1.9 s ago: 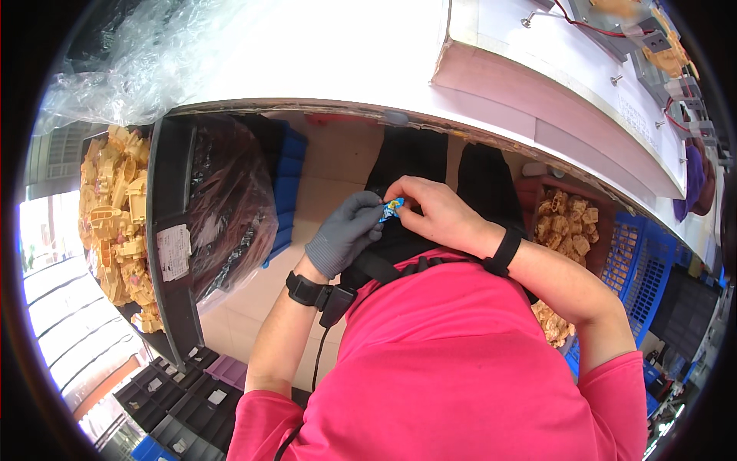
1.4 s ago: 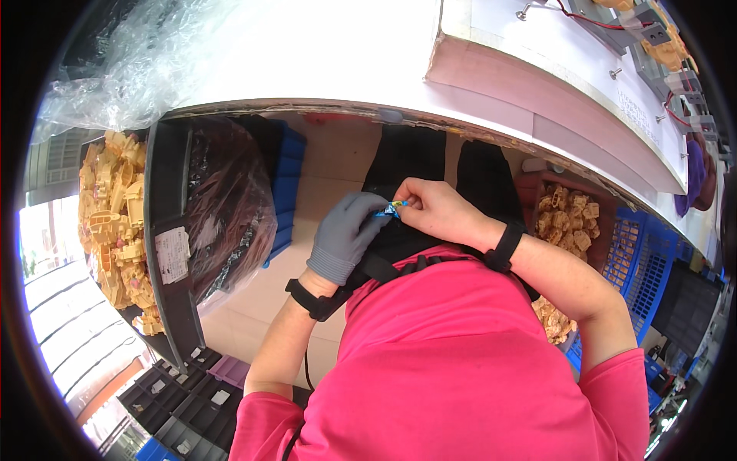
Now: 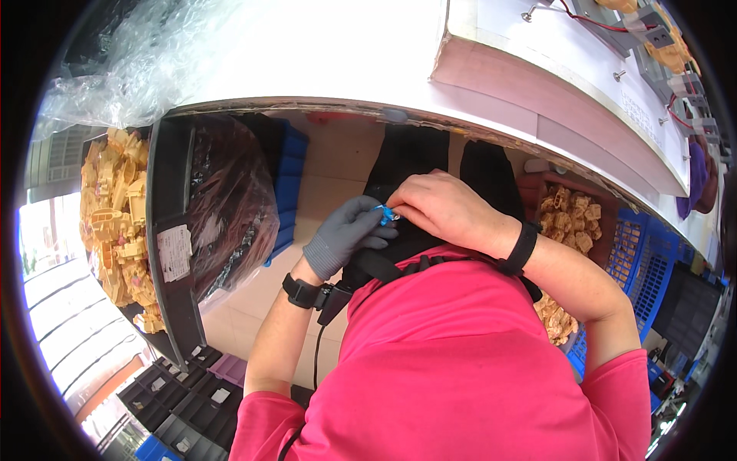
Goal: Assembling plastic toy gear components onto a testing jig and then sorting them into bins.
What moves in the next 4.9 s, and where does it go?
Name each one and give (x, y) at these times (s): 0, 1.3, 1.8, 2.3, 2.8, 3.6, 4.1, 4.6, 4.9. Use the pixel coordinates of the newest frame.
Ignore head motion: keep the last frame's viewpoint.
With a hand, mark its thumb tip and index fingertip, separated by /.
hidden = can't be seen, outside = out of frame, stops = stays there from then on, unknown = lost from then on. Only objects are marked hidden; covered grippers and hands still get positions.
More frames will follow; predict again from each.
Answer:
blue foil candy wrapper: (387, 214) (396, 221) (404, 211) (403, 216) (402, 219) (402, 215) (404, 218) (403, 227) (404, 230)
left hand: (380, 210)/(387, 210) (388, 219)/(390, 215) (396, 224)/(393, 215) (396, 222)/(392, 216) (397, 223)/(394, 219) (391, 216)/(390, 212) (396, 221)/(393, 217) (396, 224)/(395, 222) (397, 225)/(395, 223)
right hand: (400, 214)/(398, 206) (406, 215)/(409, 212) (418, 209)/(420, 204) (415, 215)/(418, 210) (416, 219)/(419, 216) (424, 217)/(425, 212) (405, 219)/(403, 201) (409, 238)/(411, 217) (411, 220)/(415, 213)

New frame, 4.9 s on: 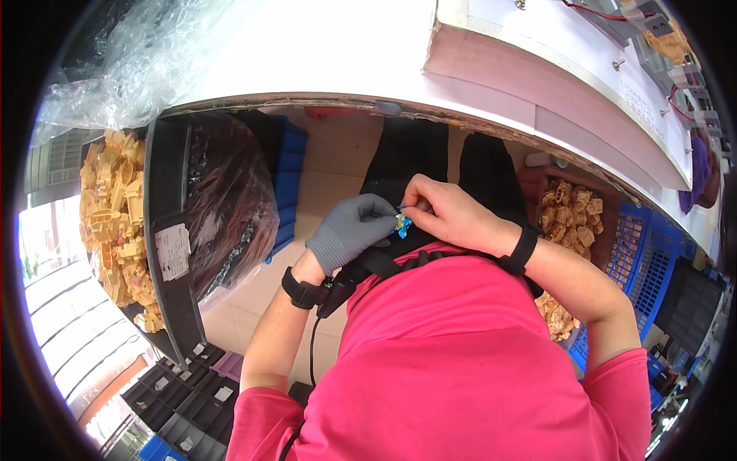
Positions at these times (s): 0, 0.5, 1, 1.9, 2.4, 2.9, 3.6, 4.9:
blue foil candy wrapper: (403, 225) (411, 211) (410, 213) hidden hidden (436, 195) (449, 203) (416, 182)
left hand: (395, 220)/(394, 218) (392, 222)/(389, 216) (391, 222)/(387, 217) (342, 372)/(347, 350) (270, 404)/(233, 390) (345, 200)/(343, 189) (368, 197)/(369, 187) (402, 172)/(399, 165)
right hand: (409, 215)/(414, 207) (403, 226)/(406, 206) (410, 223)/(407, 209) outside outside (453, 201)/(433, 194) (457, 204)/(442, 198) (421, 177)/(414, 172)

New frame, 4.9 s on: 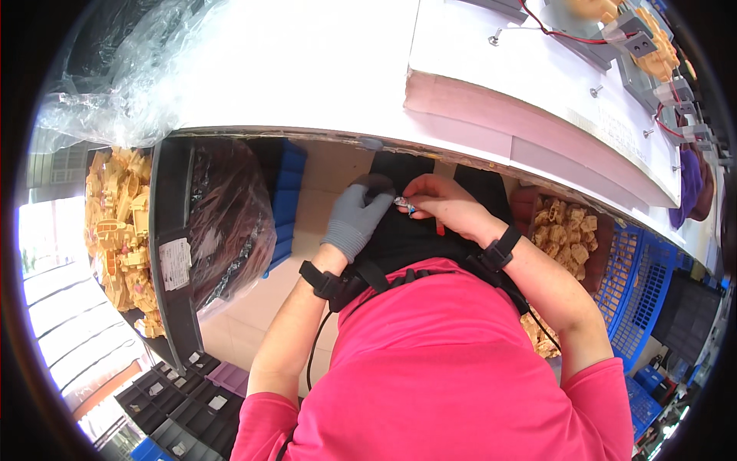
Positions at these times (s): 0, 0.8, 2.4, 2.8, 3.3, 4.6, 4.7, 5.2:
left hand: (392, 196)/(390, 188) (397, 203)/(386, 190) (395, 191)/(392, 175) (394, 193)/(390, 174) (401, 193)/(399, 172) (378, 200)/(375, 185) (380, 198)/(376, 182) (380, 195)/(377, 179)
right hand: (411, 201)/(404, 196) (401, 195)/(392, 186) (518, 261)/(520, 254) (511, 232)/(511, 223) (499, 219)/(498, 209) (487, 233)/(481, 221) (485, 232)/(479, 221) (470, 242)/(462, 231)

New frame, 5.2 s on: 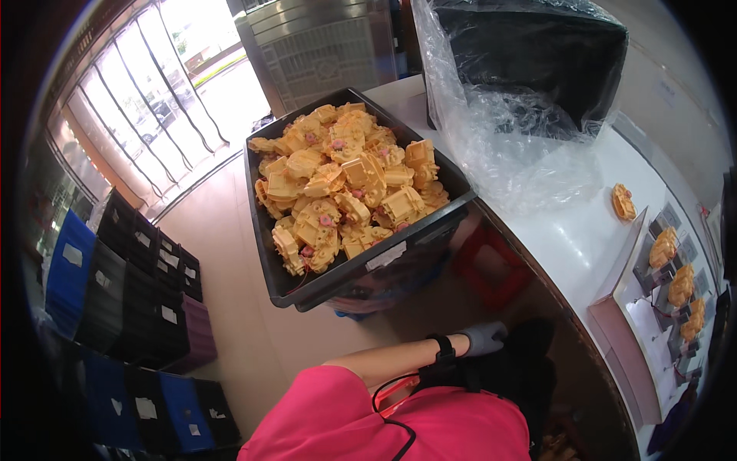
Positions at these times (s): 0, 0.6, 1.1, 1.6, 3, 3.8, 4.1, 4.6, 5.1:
left hand: (500, 344)/(502, 334) (502, 345)/(503, 335) (496, 345)/(496, 334) (496, 339)/(496, 329) (472, 330)/(472, 323) (484, 334)/(486, 328) (518, 360)/(515, 355) (542, 350)/(545, 351) (564, 305)/(565, 305)
right hand: (507, 416)/(507, 406) (504, 419)/(504, 407) (507, 398)/(505, 384) (504, 383)/(500, 367) (493, 458)/(490, 454) outside outside unknown

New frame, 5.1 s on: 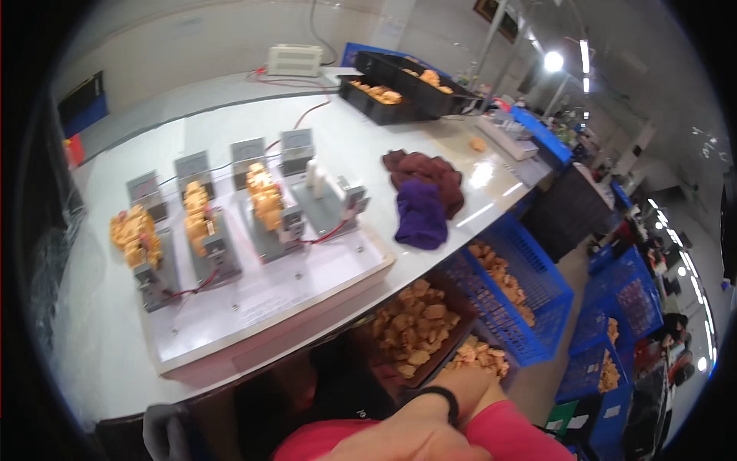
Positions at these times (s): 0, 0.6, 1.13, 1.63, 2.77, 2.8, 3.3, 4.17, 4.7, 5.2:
left hand: (173, 419)/(176, 410) (156, 356)/(153, 345) (178, 371)/(164, 355) (171, 363)/(165, 352) (166, 340)/(159, 325) (175, 336)/(166, 321) (186, 332)/(179, 323) (179, 339)/(173, 331) unknown
right hand: outside (377, 244)/(375, 235) (328, 285)/(324, 274) (339, 284)/(334, 273) (320, 275)/(317, 262) (317, 278)/(313, 264) (244, 308)/(245, 302) (241, 314)/(236, 297) stops

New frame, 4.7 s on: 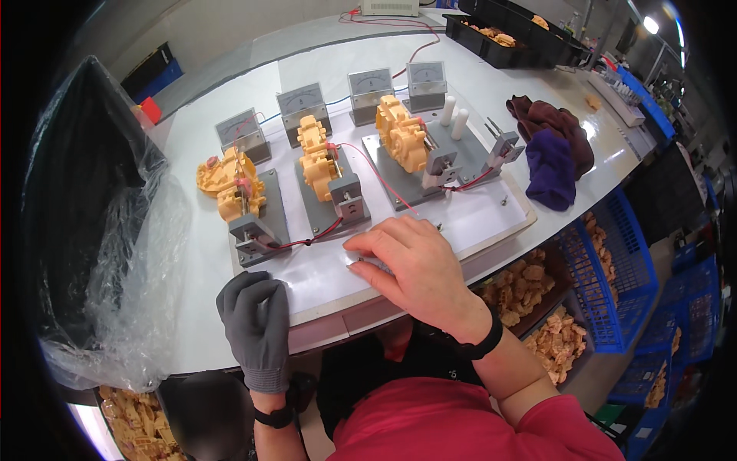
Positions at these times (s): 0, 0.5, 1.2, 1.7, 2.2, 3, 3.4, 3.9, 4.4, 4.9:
yellow plastic toy gearbox: (238, 186) (238, 186) (238, 186) (190, 102) hidden hidden hidden hidden hidden hidden
right hand: (360, 267)/(360, 249) (361, 266)/(359, 247) (270, 266)/(259, 220) (284, 266)/(268, 227) (291, 282)/(271, 227) (352, 260)/(358, 254) (357, 268)/(360, 257) (356, 264)/(359, 256) (358, 265)/(361, 259) (356, 265)/(363, 262)

